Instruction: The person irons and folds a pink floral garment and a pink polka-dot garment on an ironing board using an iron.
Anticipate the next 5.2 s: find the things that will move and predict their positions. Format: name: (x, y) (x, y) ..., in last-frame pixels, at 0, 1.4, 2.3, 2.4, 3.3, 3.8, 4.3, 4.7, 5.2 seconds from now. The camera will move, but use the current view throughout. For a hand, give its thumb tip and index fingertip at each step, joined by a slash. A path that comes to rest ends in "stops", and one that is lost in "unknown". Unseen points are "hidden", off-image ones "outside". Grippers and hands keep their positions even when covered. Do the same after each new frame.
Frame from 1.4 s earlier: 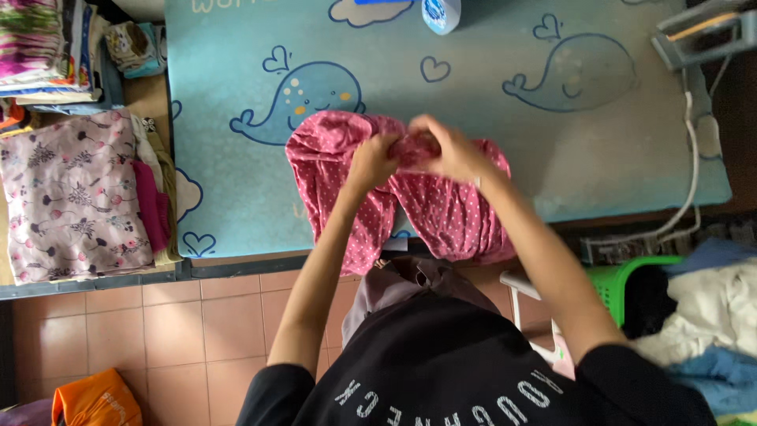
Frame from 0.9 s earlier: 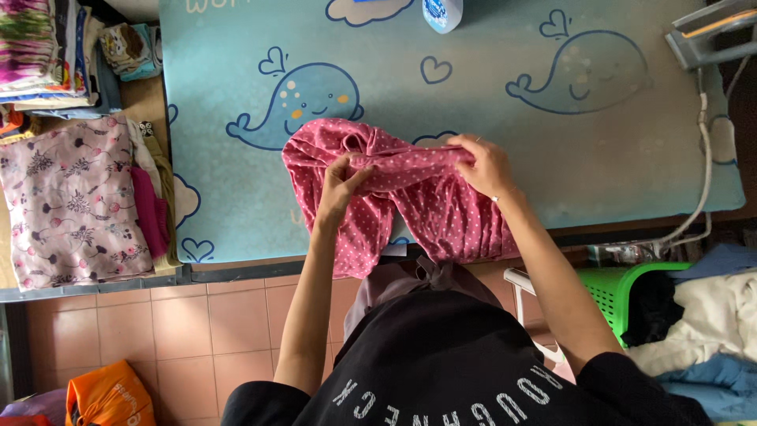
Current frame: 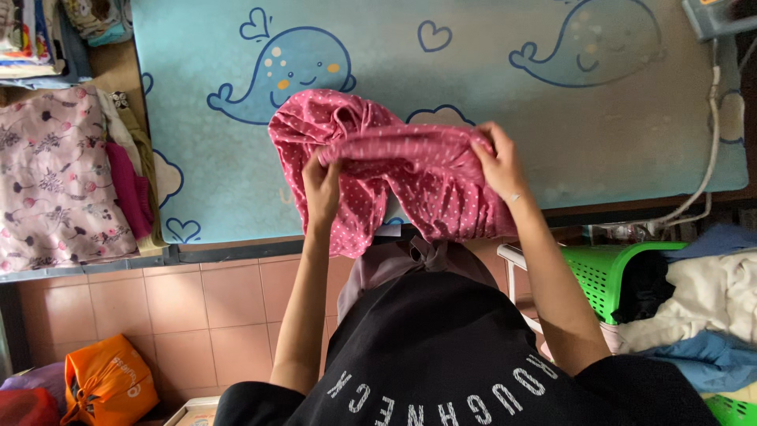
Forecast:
pink polka-dot pants: (396, 163) (403, 175) (412, 168) (414, 165) (400, 155) (403, 164) (387, 163) (395, 166) (382, 180)
left hand: (339, 156)/(345, 160) (440, 169)/(440, 145) (411, 93)/(423, 95) (415, 103)/(421, 99) (330, 110)/(338, 92) (338, 118)/(338, 121) (343, 199)/(335, 181) (346, 204)/(350, 190) (365, 160)/(360, 145)
right hand: (467, 150)/(467, 137) (430, 154)/(436, 155) (483, 134)/(482, 118) (488, 133)/(493, 111) (457, 99)/(463, 88) (452, 91)/(459, 74) (462, 159)/(465, 152) (448, 183)/(445, 177) (387, 156)/(387, 151)

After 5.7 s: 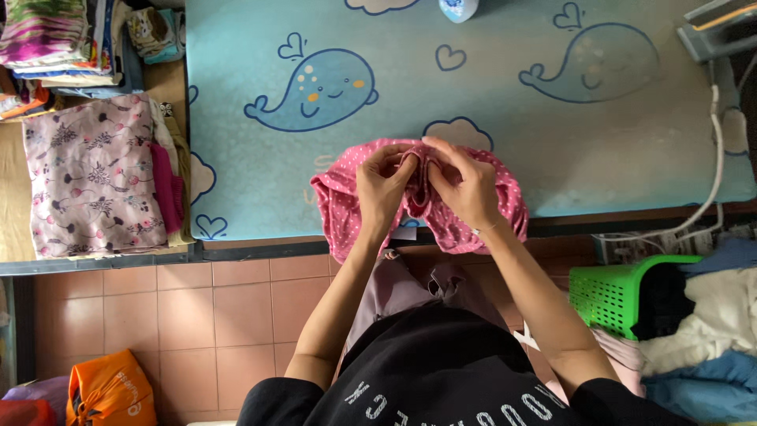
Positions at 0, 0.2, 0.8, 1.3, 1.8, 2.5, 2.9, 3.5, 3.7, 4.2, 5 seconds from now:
pink polka-dot pants: (420, 189) (435, 209) (519, 274) (565, 324) (560, 294) (552, 282) (558, 293) (566, 270) (599, 260) (503, 170) (314, 121)
left hand: (420, 154)/(415, 145) (443, 171)/(441, 165) (529, 255)/(518, 239) (548, 315)/(559, 278) (532, 279)/(525, 265) (504, 264)/(513, 255) (495, 269)/(509, 264) (521, 268)/(515, 263) (566, 258)/(547, 249) (448, 130)/(436, 152) (186, 46)/(185, 68)
right hand: (430, 162)/(422, 146) (459, 183)/(443, 175) (566, 279)/(547, 255) (582, 308)/(590, 295) (602, 249)/(614, 239) (617, 246)/(611, 227) (635, 251)/(625, 232) (626, 220)/(620, 210) (675, 213)/(665, 201) (528, 53)/(525, 48) outside

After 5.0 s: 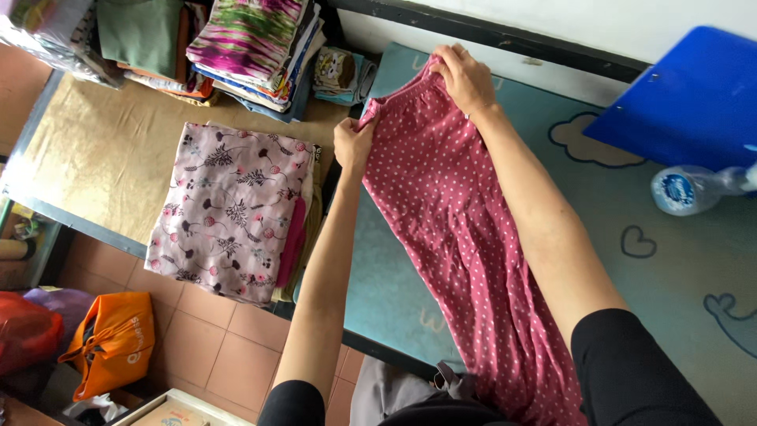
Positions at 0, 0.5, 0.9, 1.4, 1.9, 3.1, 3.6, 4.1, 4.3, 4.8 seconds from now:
pink polka-dot pants: (467, 243) (465, 243) (466, 246) (520, 326) (553, 368) (547, 268) (540, 265) (552, 329) stops
left hand: (376, 115)/(363, 133) (375, 148)/(363, 152) (444, 282)/(438, 289) outside outside (424, 222)/(422, 222) (389, 196)/(387, 205) (373, 322)/(378, 320) (375, 325)/(363, 318) (405, 266)/(387, 246)
right hand: (432, 62)/(436, 55) (476, 100)/(487, 120) (542, 291)/(542, 296) (580, 418)/(582, 416) outside (724, 398)/(733, 417) (749, 395)/(756, 414) outside outside (532, 277)/(537, 269)

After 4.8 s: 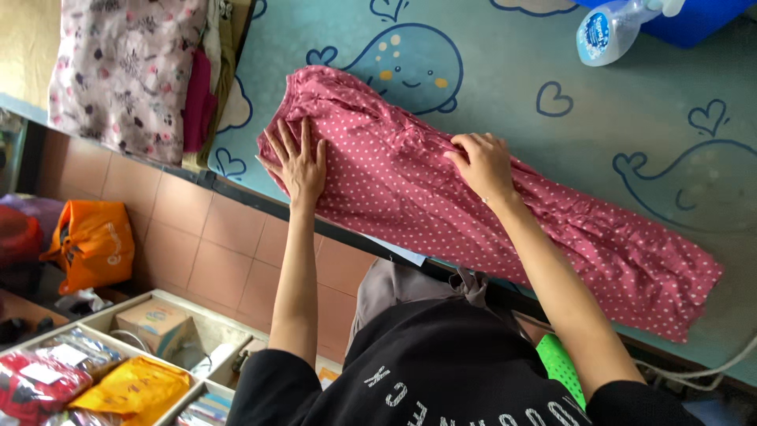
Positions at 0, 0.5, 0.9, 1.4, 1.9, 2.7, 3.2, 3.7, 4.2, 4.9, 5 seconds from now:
pink polka-dot pants: (467, 204) (470, 206) (462, 208) (462, 199) (470, 202) (466, 200) (455, 193) (474, 202) (456, 200) (474, 202) (475, 202)
left hand: (323, 142)/(305, 122) (464, 194)/(471, 168) (495, 204)/(508, 174) (500, 222)/(522, 204) (500, 244)/(515, 212) (297, 113)/(299, 97) (371, 184)/(362, 163) (365, 174)/(367, 156) (530, 247)/(539, 219) (525, 224)/(534, 206) (521, 221)/(528, 204)
right hand: (449, 152)/(454, 143) (623, 229)/(635, 225) (675, 314)/(684, 327) (667, 305)/(678, 314) (653, 280)/(661, 285) (502, 206)/(505, 195) (401, 187)/(413, 186) (401, 184)/(395, 173) (697, 294)/(699, 299) (668, 276)/(682, 280) (659, 277)/(667, 280)

